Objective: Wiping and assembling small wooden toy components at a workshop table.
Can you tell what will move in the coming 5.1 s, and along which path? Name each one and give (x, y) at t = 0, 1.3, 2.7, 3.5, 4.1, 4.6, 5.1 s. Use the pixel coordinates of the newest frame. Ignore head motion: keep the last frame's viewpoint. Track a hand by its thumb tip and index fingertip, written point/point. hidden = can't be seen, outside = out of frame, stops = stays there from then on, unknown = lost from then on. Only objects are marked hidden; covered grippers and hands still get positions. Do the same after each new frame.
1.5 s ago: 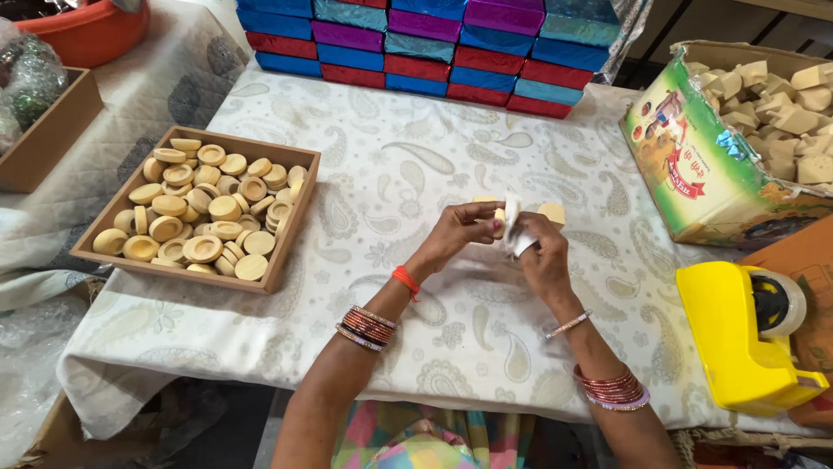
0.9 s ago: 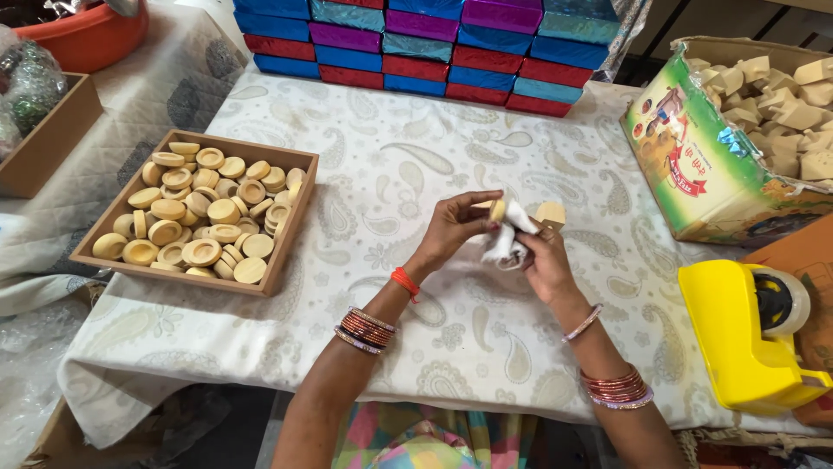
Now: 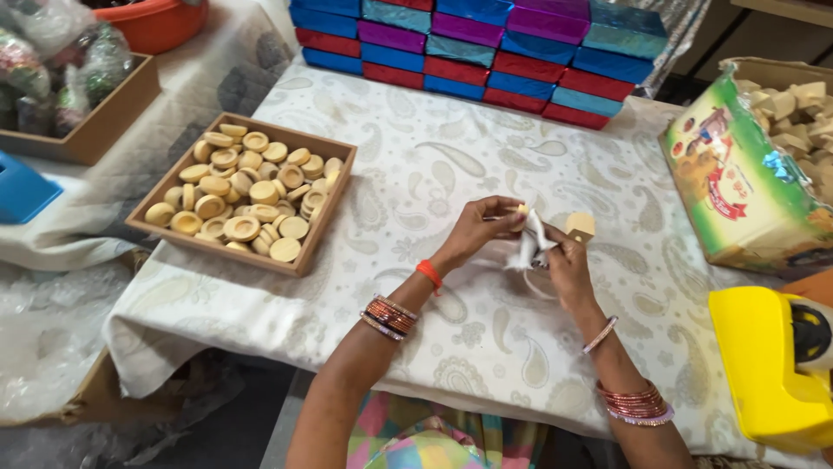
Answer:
white cloth: (531, 242) (543, 240) (546, 244) (613, 209) (558, 221) (565, 217) (551, 210)
yellowish wooden disc: (522, 211) (532, 217) (531, 240) (536, 224) (552, 240) (567, 241) hidden
left hand: (518, 216)/(523, 205) (528, 227)/(537, 205) (532, 217)/(536, 244) (528, 220)/(537, 210) (546, 255)/(551, 224) (552, 259)/(566, 235) (543, 244)/(543, 231)
right hand: (542, 243)/(532, 225) (554, 238)/(539, 223) (556, 268)/(545, 241) (619, 234)/(600, 226) (561, 245)/(534, 244) (578, 233)/(557, 227) (544, 252)/(550, 213)

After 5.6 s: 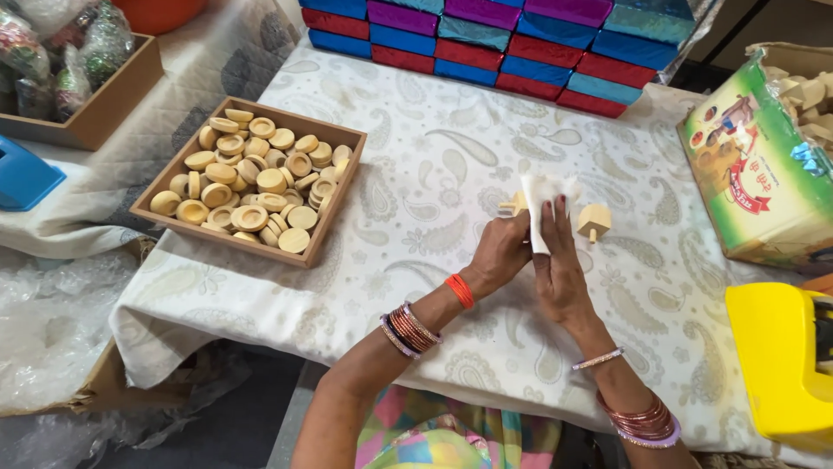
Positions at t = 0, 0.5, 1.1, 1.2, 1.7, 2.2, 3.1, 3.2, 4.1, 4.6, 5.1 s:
white cloth: (541, 203) (554, 199) (551, 204) (555, 206) (554, 207) (553, 221) (554, 220) (550, 217) (561, 220) stops
left hand: (540, 237)/(536, 226) (542, 238)/(533, 227) (540, 240)/(533, 232) (548, 251)/(545, 243) (537, 263)/(530, 254) (528, 233)/(540, 204) (542, 248)/(539, 240) (527, 239)/(525, 238) (560, 249)/(564, 227) (556, 250)/(559, 227) (557, 245)/(568, 223)
right hand: (535, 247)/(543, 205) (544, 247)/(553, 206) (528, 260)/(544, 211) (546, 250)/(563, 207) (531, 269)/(554, 215) (533, 268)/(562, 216) (552, 253)/(568, 210) (536, 267)/(562, 210) (602, 236)/(577, 206) (590, 239)/(573, 207) (582, 238)/(573, 222)

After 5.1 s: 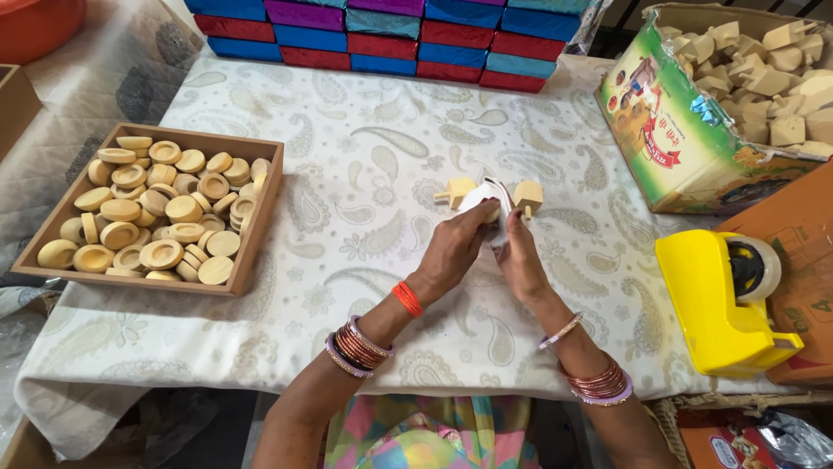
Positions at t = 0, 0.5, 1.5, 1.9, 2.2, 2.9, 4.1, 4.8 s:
left hand: (487, 226)/(494, 202) (489, 224)/(490, 202) (472, 214)/(466, 204) (484, 226)/(488, 209) (488, 224)/(496, 201) (476, 210)/(478, 180) (473, 222)/(478, 203) (482, 230)/(497, 197)
right hand: (511, 214)/(504, 199) (507, 218)/(505, 187) (473, 234)/(468, 202) (494, 221)/(494, 189) (490, 221)/(508, 180) (484, 229)/(499, 186) (467, 252)/(481, 197) (492, 234)/(502, 188)

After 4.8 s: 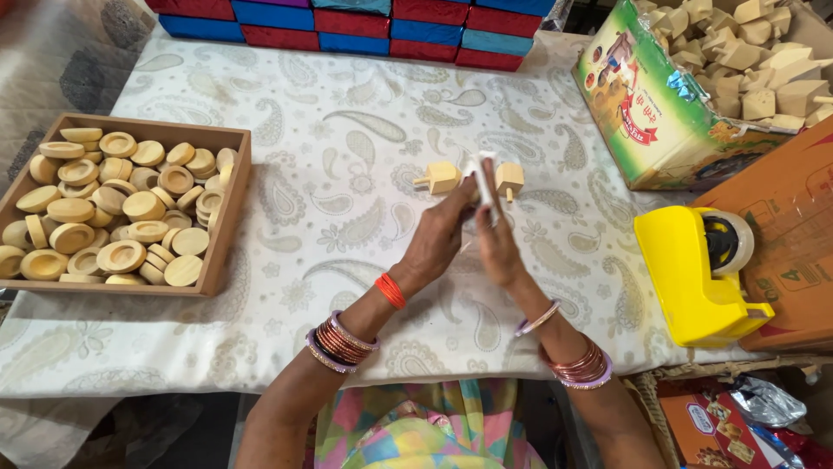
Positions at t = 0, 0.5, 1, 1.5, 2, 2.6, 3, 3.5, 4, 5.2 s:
white cloth: (483, 186) (459, 190) (450, 192) (506, 186) (554, 179) (535, 183) (523, 178) (461, 187) (457, 189) (449, 196)
yellowish wooden disc: hidden hidden hidden (450, 183) (422, 207) (411, 202) stops
pale recessed wooden disc: hidden hidden (480, 212) (480, 212) (480, 212) (476, 217) (463, 208) hidden hidden hidden
left hand: (464, 211)/(477, 176) (459, 204)/(465, 181) (448, 206)/(451, 199) (437, 193)/(448, 174) (401, 187)/(407, 166) (472, 219)/(461, 201) (462, 210)/(453, 197) (466, 210)/(456, 201) (460, 210)/(447, 201) (452, 213)/(444, 203)
right hand: (474, 215)/(482, 166) (451, 228)/(462, 172) (451, 230)/(451, 177) (545, 171)/(512, 169) (611, 174)/(575, 156) (587, 178)/(552, 158) (568, 177)/(533, 164) (457, 218)/(458, 176) (445, 227)/(449, 180) (448, 233)/(450, 183)

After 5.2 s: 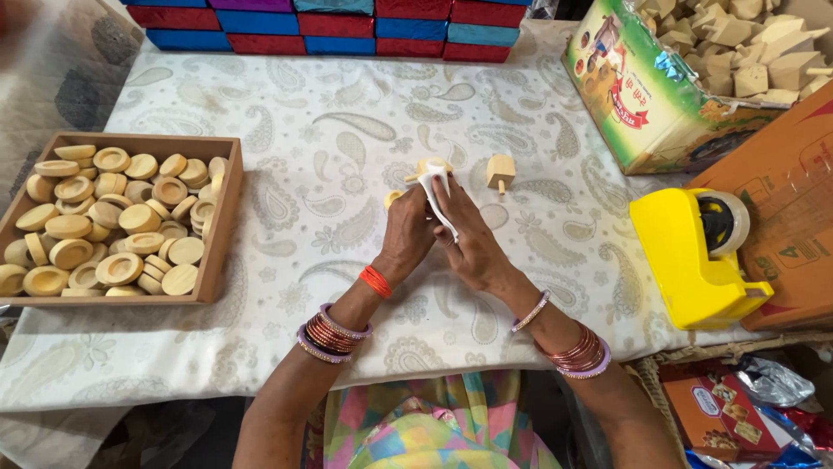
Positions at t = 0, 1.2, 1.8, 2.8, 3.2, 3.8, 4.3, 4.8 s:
white cloth: (435, 191) (443, 182) (442, 183) (440, 181) (436, 187) (462, 188) (441, 180) (474, 183)
pale recessed wooden disc: hidden (434, 197) (433, 198) hidden hidden (448, 189) (445, 185) (441, 181)
left hand: (441, 208)/(432, 198) (445, 199)/(430, 196) (442, 204)/(429, 191) (434, 194)/(423, 187) (442, 195)/(429, 186) (456, 195)/(447, 184) (436, 205)/(443, 200) (434, 180)/(433, 178)
right hand: (436, 227)/(436, 178) (440, 216)/(440, 170) (440, 220)/(441, 171) (436, 229)/(431, 178) (433, 232)/(431, 181) (479, 191)/(457, 183) (437, 221)/(441, 169) (493, 175)/(476, 204)

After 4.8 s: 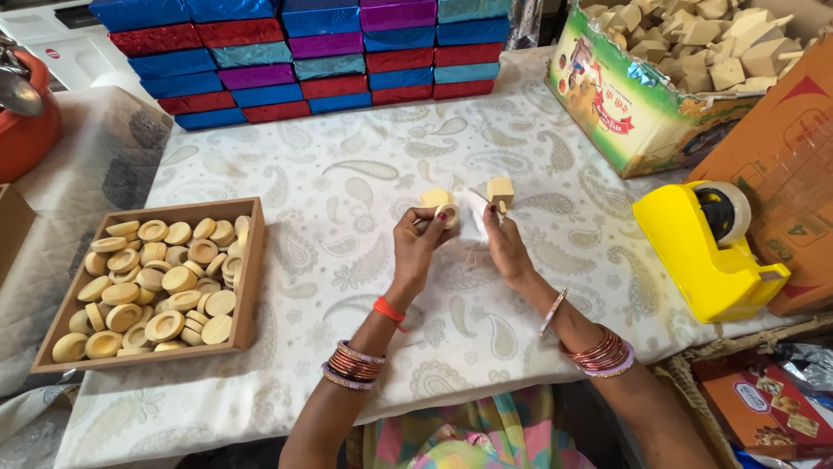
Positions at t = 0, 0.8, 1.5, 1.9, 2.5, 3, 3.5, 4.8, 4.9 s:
white cloth: (478, 212) (457, 210) (450, 216) (464, 210) (478, 206) (475, 218) (468, 206) (500, 207) (489, 210)
pale recessed wooden disc: (446, 215) (451, 223) hidden hidden (480, 233) (466, 219) (464, 217) (451, 213) (456, 218)
left hand: (440, 215)/(438, 213) (445, 220)/(455, 210) (444, 223)/(452, 212) (461, 233)/(468, 223) (469, 232)/(481, 225) (462, 228)/(463, 216) (464, 227)/(461, 212) (443, 219)/(450, 201) (458, 227)/(454, 202)
right hand: (494, 203)/(483, 232) (455, 243)/(449, 191) (455, 248)/(452, 199) (468, 237)/(468, 191) (512, 201)/(476, 203) (475, 220)/(469, 200) (483, 214)/(464, 210) (535, 189)/(503, 187) (522, 193)/(494, 195)

